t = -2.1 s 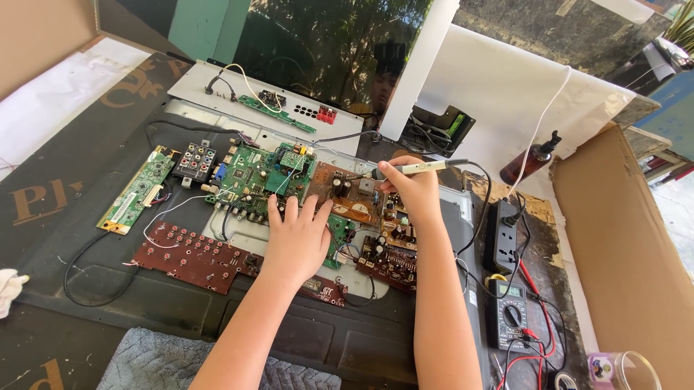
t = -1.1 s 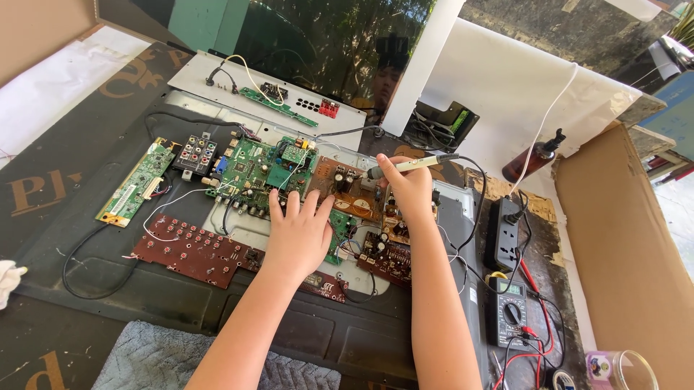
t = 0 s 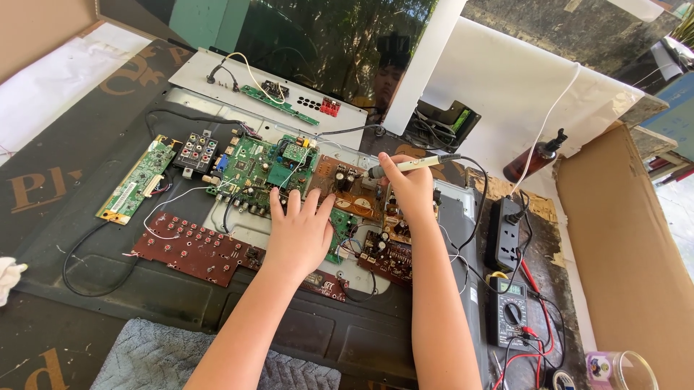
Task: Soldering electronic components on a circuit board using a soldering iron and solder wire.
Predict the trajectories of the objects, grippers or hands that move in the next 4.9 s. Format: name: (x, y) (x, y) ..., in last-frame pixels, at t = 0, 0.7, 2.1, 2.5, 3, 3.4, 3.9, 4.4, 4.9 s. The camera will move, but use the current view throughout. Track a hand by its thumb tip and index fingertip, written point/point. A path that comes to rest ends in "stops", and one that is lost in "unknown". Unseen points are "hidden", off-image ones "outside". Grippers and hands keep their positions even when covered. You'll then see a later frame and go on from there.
left hand: (324, 222)/(329, 201) (324, 221)/(330, 201) (324, 221)/(330, 202) (324, 222)/(329, 202) (323, 221)/(330, 200) (324, 222)/(329, 200) (323, 222)/(330, 200) (315, 219)/(333, 196) (286, 191)/(308, 180)

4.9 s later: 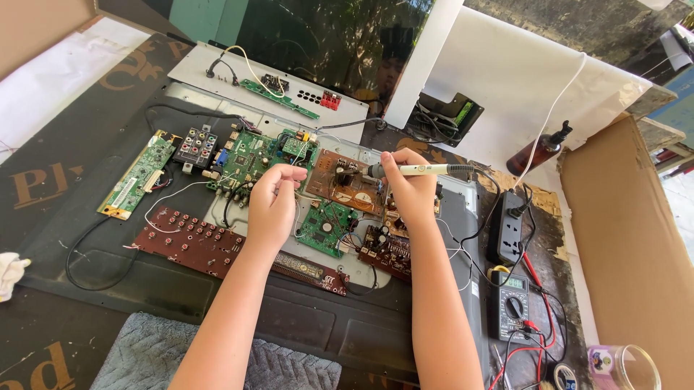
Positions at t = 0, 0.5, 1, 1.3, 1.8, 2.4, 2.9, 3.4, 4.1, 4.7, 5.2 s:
soldering iron with white handle: (406, 170) (380, 181) (372, 181) (385, 179) (374, 176) (368, 176) stops
left hand: (285, 186)/(308, 175) (290, 183)/(309, 175) (289, 177)/(307, 171) (270, 168)/(283, 164) (294, 182)/(295, 167) (295, 184)/(296, 171) stops
right hand: (385, 154)/(380, 165) (358, 168)/(356, 175) (356, 168)/(348, 174) (375, 162)/(361, 172) (354, 165)/(358, 162) (348, 163)/(351, 163) stops

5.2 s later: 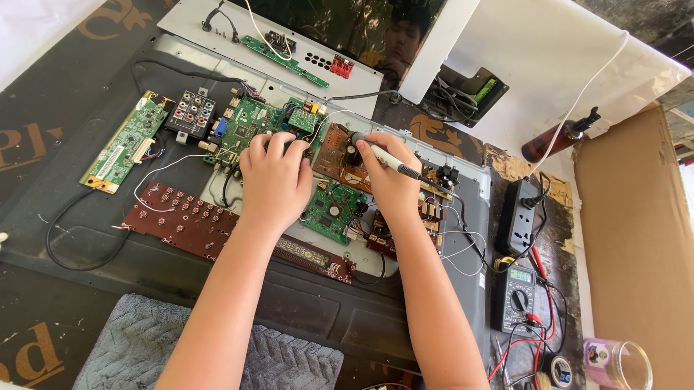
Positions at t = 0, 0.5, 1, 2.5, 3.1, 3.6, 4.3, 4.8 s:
soldering iron with white handle: (382, 154) (381, 154) (380, 155) (430, 176) (389, 172) (385, 171) (383, 185) (379, 187)
right hand: (361, 139)/(365, 137) (361, 140)/(365, 138) (360, 140)/(365, 137) (435, 152)/(404, 170) (378, 153)/(361, 178) (376, 152)/(360, 178) (357, 166)/(362, 195) (352, 168)/(363, 200)

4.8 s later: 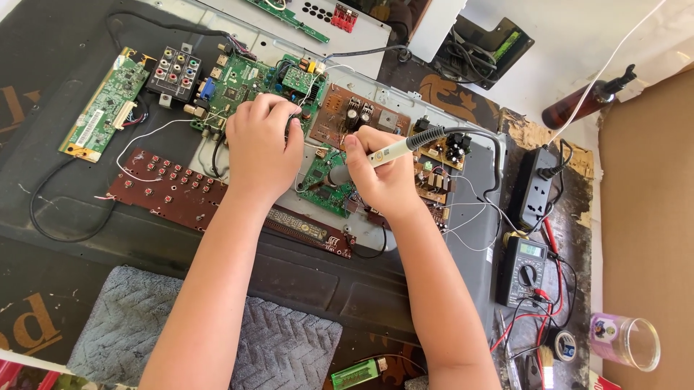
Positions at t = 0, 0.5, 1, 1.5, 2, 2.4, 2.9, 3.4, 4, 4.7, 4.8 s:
soldering iron with white handle: (380, 157) (376, 156) (384, 158) (391, 154) (393, 152) (393, 152) (393, 152) (396, 150) (400, 147) (381, 144) (382, 144)
thin white wire: (323, 70) (323, 70) (323, 70) (323, 70) (323, 70) (323, 70) (323, 70) (314, 76) (294, 75) (277, 73) (278, 73)
left hand: (293, 124)/(298, 116) (293, 125)/(298, 116) (295, 128)/(298, 116) (305, 131)/(298, 113) (303, 131)/(297, 113) (304, 132)/(298, 113) (293, 128)/(297, 114) (278, 119)/(295, 114) (260, 106)/(276, 103) (244, 97)/(259, 93) (245, 95)/(259, 94)
right hand: (350, 136)/(362, 171) (346, 137)/(358, 172) (360, 137)/(359, 169) (378, 128)/(363, 159) (379, 126)/(365, 155) (379, 127)/(365, 157) (379, 127)/(364, 157) (388, 123)/(369, 153) (398, 118)/(376, 143) (373, 123)/(358, 128) (375, 124)/(360, 126)

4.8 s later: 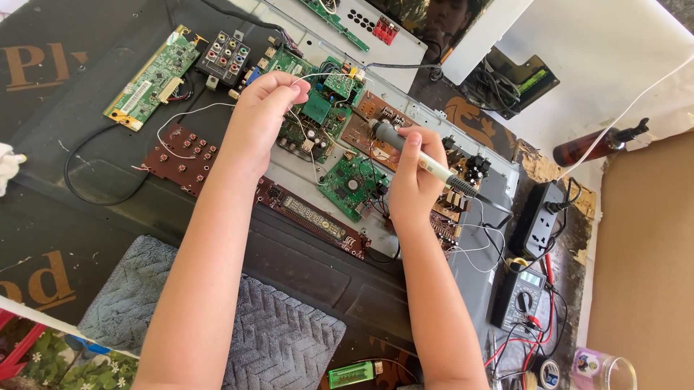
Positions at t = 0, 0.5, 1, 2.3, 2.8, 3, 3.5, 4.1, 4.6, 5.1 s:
soldering iron with white handle: (419, 156) (419, 168) (416, 169) (432, 166) (430, 171) stops
thin white wire: (331, 74) (330, 73) (338, 76) (358, 88) stops
left hand: (295, 89)/(309, 90) (295, 90)/(308, 91) (312, 98)/(318, 100) (333, 141)/(336, 135) (334, 146)/(332, 147) stops
right hand: (417, 136)/(398, 136) (415, 147)/(397, 158) (408, 147)/(391, 171) (443, 143)/(410, 159) (438, 147)/(409, 164) stops

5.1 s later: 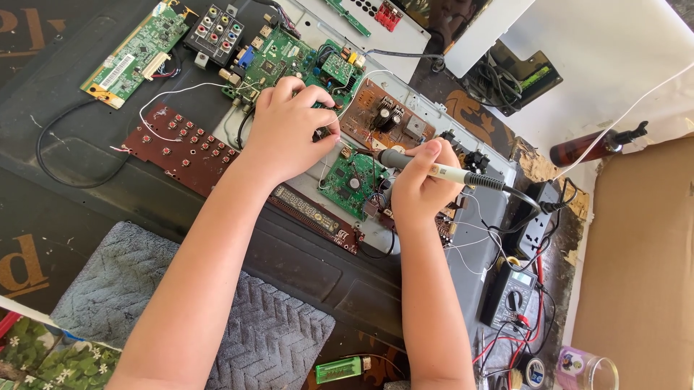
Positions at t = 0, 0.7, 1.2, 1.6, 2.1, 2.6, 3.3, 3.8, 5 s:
soldering iron with white handle: (428, 168) (428, 170) (428, 169) (428, 170) (429, 170) (428, 169) (427, 168) (427, 169) (398, 153)
thin white wire: (363, 78) (363, 78) (363, 77) (363, 77) (362, 78) (364, 78) (362, 77) (364, 78) (351, 64)
left hand: (331, 136)/(328, 138) (332, 137)/(329, 138) (331, 136)/(329, 138) (332, 136)/(329, 137) (332, 136)/(329, 137) (332, 135)/(329, 137) (332, 137)/(329, 138) (333, 137)/(329, 138) (314, 92)/(332, 102)
right hand: (440, 144)/(407, 159) (439, 144)/(406, 160) (442, 146)/(407, 160) (439, 145)/(407, 160) (441, 146)/(408, 161) (438, 144)/(406, 160) (436, 144)/(406, 160) (436, 143)/(407, 159) (391, 132)/(376, 139)

